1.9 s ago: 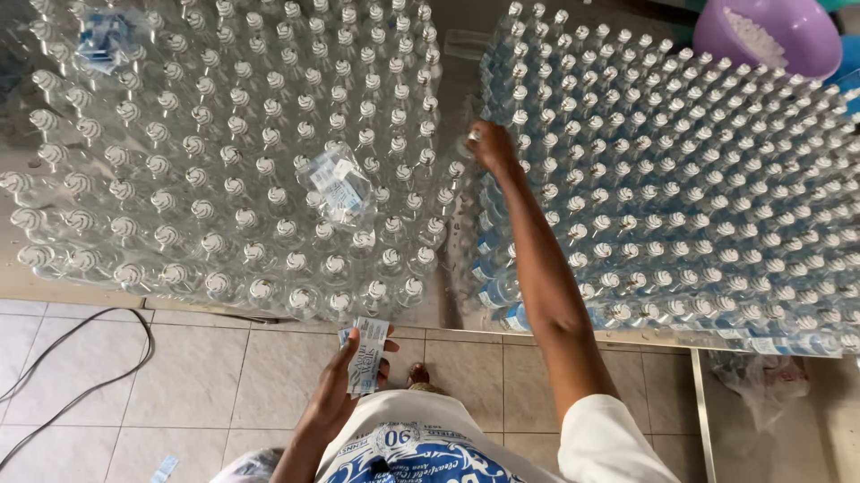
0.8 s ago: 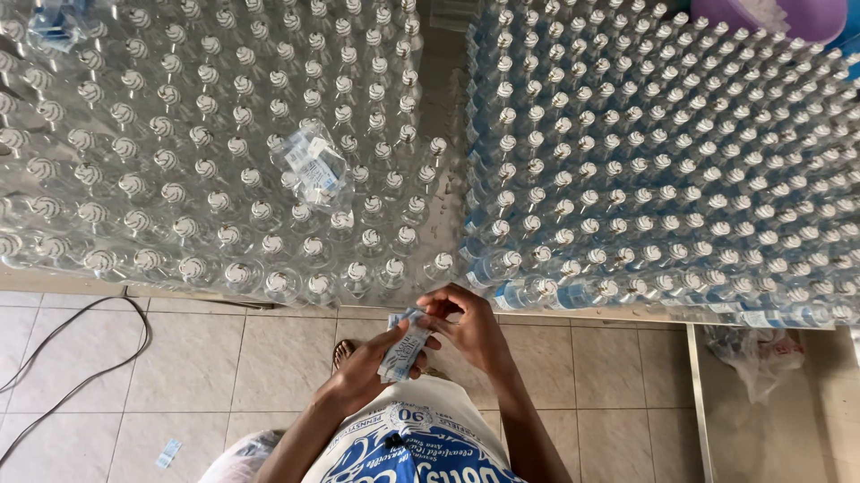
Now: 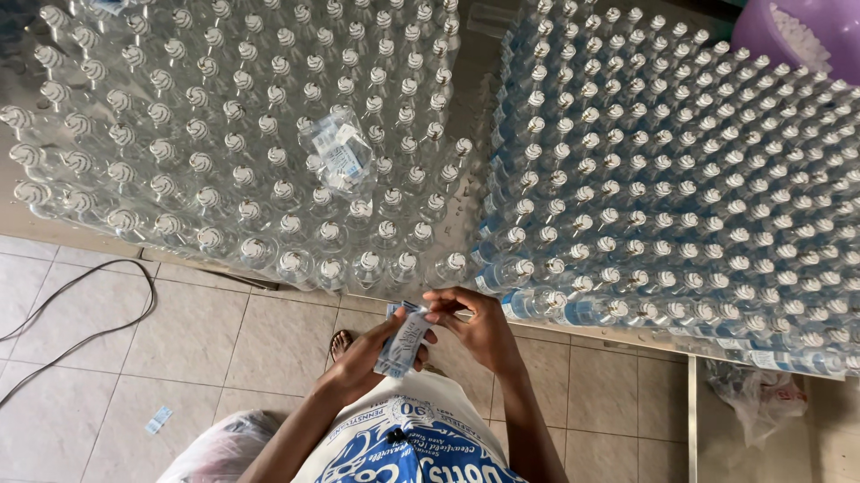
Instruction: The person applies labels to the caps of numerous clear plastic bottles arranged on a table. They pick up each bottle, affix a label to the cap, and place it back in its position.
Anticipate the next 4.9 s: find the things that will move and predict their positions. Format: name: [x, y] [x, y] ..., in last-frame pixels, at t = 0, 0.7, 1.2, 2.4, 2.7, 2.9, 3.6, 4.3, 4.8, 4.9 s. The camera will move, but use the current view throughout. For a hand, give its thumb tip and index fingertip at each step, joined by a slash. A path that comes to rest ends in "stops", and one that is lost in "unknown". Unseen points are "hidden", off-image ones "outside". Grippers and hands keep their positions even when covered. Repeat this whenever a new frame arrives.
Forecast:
stack of blue and white labels: [399, 343] [402, 325] [394, 320] [386, 322] [387, 322] [387, 321] [398, 319] stops
clear bottle with white cap: [449, 270] [449, 270] [449, 270] [444, 269] [445, 269] [444, 268] [493, 301] [511, 295] stops
blue and white sleeve label: [411, 331] [457, 289] [455, 267] [437, 275] [436, 275] [436, 275] [477, 307] [489, 303] stops
left hand: [401, 310]/[433, 337] [393, 300]/[429, 319] [387, 292]/[415, 315] [372, 297]/[410, 314] [373, 300]/[406, 311] [374, 299]/[405, 312] [393, 289]/[421, 307] [392, 294]/[424, 322] stops
right hand: [425, 321]/[425, 298] [470, 275]/[465, 264] [481, 259]/[480, 251] [423, 286]/[464, 244] [417, 286]/[452, 251] [420, 285]/[452, 252] [474, 315]/[515, 296] [493, 305]/[542, 293] [456, 318]/[464, 296] [438, 289]/[452, 261]

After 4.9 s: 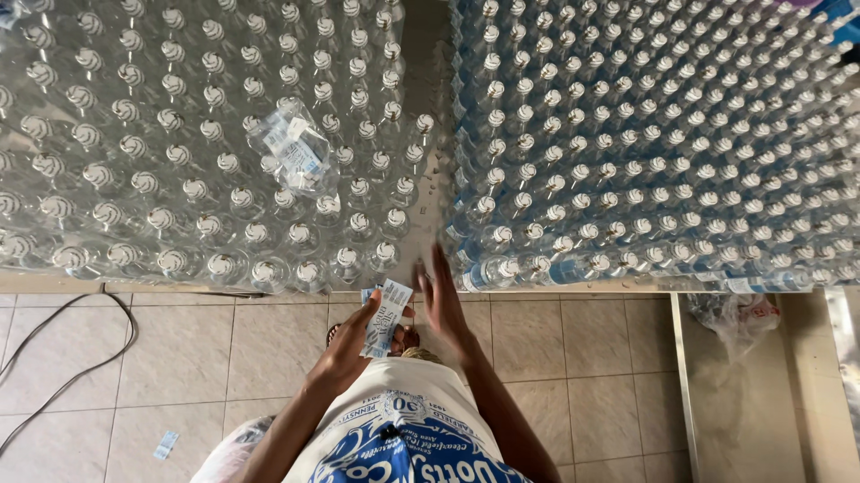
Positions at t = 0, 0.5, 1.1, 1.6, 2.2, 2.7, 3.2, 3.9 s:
stack of blue and white labels: [386, 318] [376, 318] [352, 329] [348, 333] [378, 342] [390, 341] [379, 330] [375, 325]
clear bottle with white cap: [422, 134] [422, 134] [423, 134] [437, 203] [425, 262] stops
blue and white sleeve label: hidden hidden hidden hidden hidden [406, 324] [424, 264] [426, 265]
left hand: [375, 292]/[409, 311] [363, 289]/[399, 300] [339, 303]/[380, 306] [335, 307]/[378, 314] [376, 313]/[410, 338] [381, 308]/[423, 336] [369, 301]/[409, 303] [364, 293]/[403, 300]
right hand: [421, 274]/[431, 243] [424, 256]/[420, 236] [412, 113]/[432, 90] [432, 188]/[434, 192] [404, 324]/[403, 290] [435, 314]/[431, 297] [447, 255]/[446, 246] [413, 277]/[456, 228]

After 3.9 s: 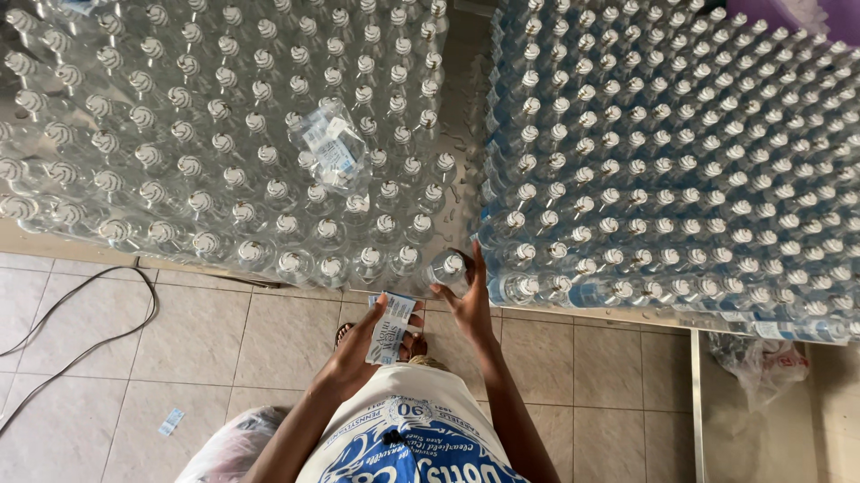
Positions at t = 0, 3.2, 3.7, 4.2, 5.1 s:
stack of blue and white labels: [390, 329] hidden [350, 316] [341, 335] [378, 334]
clear bottle with white cap: [450, 271] outside outside stops
clear bottle with white cap: [441, 173] [441, 173] [446, 173] [448, 244] [447, 246]
blue and white sleeve label: [446, 275] outside [481, 6] stops
right hand: [431, 285]/[479, 242] outside [450, 179]/[443, 170] [453, 243]/[453, 232] [418, 308]/[417, 289]

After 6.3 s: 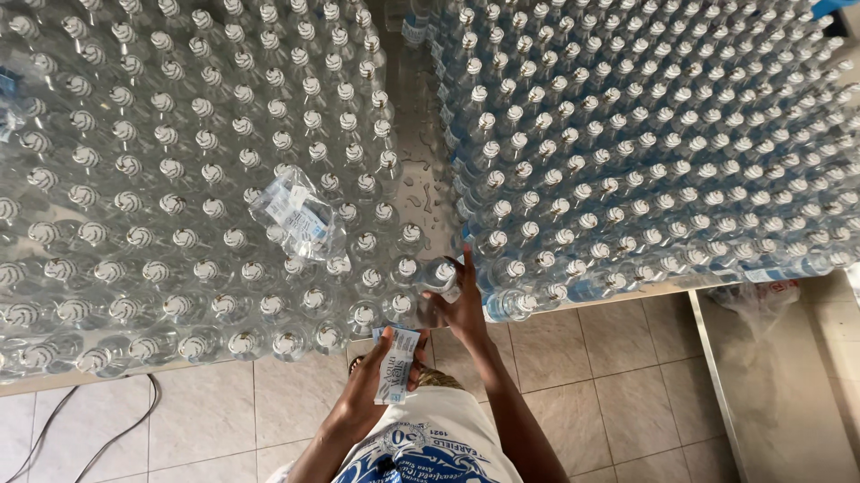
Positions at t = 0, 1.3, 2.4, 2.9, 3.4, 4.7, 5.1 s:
stack of blue and white labels: [395, 365] [379, 378] [366, 380] [362, 365] [359, 354] [368, 402] [394, 395]
clear bottle with white cap: [442, 278] [450, 278] [444, 260] [425, 66] [425, 27] stops
blue and white sleeve label: [438, 283] [441, 284] [440, 269] [419, 85] [420, 49] [420, 57] [420, 57]
left hand: [386, 332]/[426, 334] [369, 344]/[412, 345] [352, 346]/[401, 342] unknown
right hand: [424, 295]/[470, 247] [429, 294]/[469, 256] [471, 265]/[450, 252] [415, 29]/[426, 27] [440, 26]/outside [396, 369]/[389, 343] [406, 361]/[405, 326]

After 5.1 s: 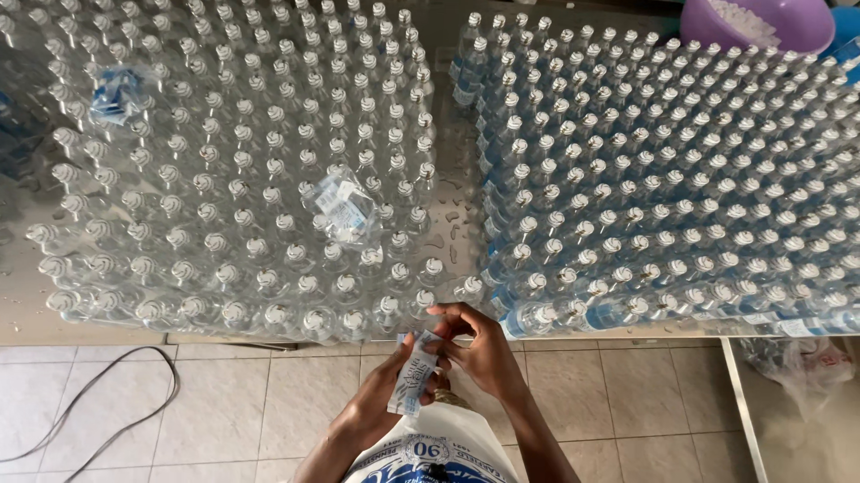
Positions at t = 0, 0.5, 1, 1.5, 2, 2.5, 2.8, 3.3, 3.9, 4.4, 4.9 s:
stack of blue and white labels: [413, 376] [435, 363] [428, 355] [420, 351] [405, 353] [381, 368] [368, 370] [371, 367] [384, 336] [379, 336] [383, 328]
clear bottle with white cap: [468, 291] [468, 291] [468, 291] [469, 287] [464, 293] [461, 295] [463, 293] [460, 293] [464, 131] [470, 91] [473, 86]
blue and white sleeve label: [426, 349] [457, 331] [470, 297] [466, 290] [458, 299] [452, 303] [454, 301] [451, 301] [457, 148] [464, 112] [466, 109]
left hand: [410, 335]/[440, 350] [428, 326]/[465, 342] [416, 325]/[449, 321] [409, 320]/[442, 318] [394, 324]/[430, 321] [369, 338]/[408, 333] [358, 339]/[397, 336] [361, 334]/[404, 336] [364, 313]/[410, 310] [357, 314]/[399, 307] [365, 301]/[406, 292]
right hand: [426, 346]/[429, 314] [473, 318]/[464, 301] [486, 288]/[482, 277] [455, 319]/[492, 267] [444, 310]/[486, 268] [437, 313]/[459, 287] [437, 311]/[451, 295] [465, 308]/[469, 261] [465, 123]/[465, 110] [478, 98]/[461, 72] [433, 289]/[420, 257]

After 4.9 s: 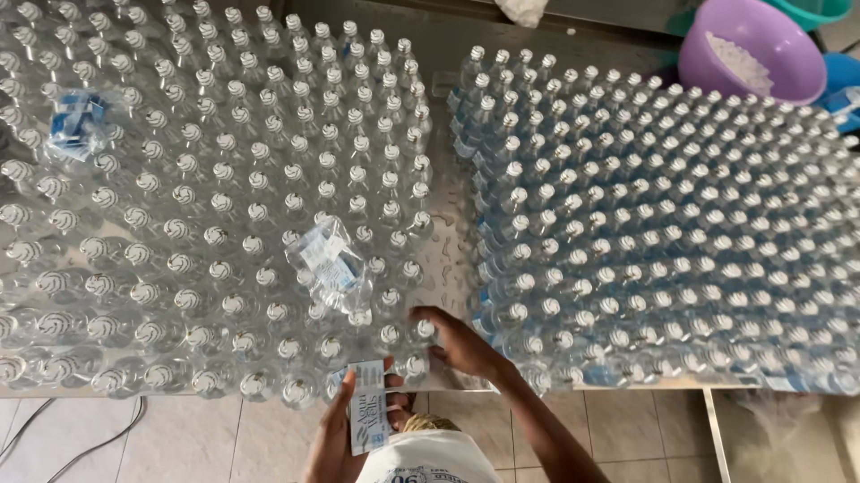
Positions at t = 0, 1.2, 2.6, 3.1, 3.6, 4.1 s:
stack of blue and white labels: [367, 405] [367, 451] [312, 429] [319, 423] [287, 418] [327, 420]
clear bottle with white cap: [422, 334] [452, 338] [452, 338] [450, 333] [451, 334] [444, 332]
blue and white sleeve label: hidden [383, 441] [449, 329] [444, 323] [445, 329] [435, 331]
left hand: [348, 376]/[393, 361] [363, 414]/[401, 422] [292, 400]/[336, 379] [304, 392]/[346, 376] [265, 398]/[305, 371] [308, 394]/[347, 373]
right hand: [422, 353]/[410, 319] [400, 418]/[401, 400] [470, 328]/[474, 309] [469, 336]/[468, 311] [437, 340]/[480, 304] [424, 343]/[453, 314]

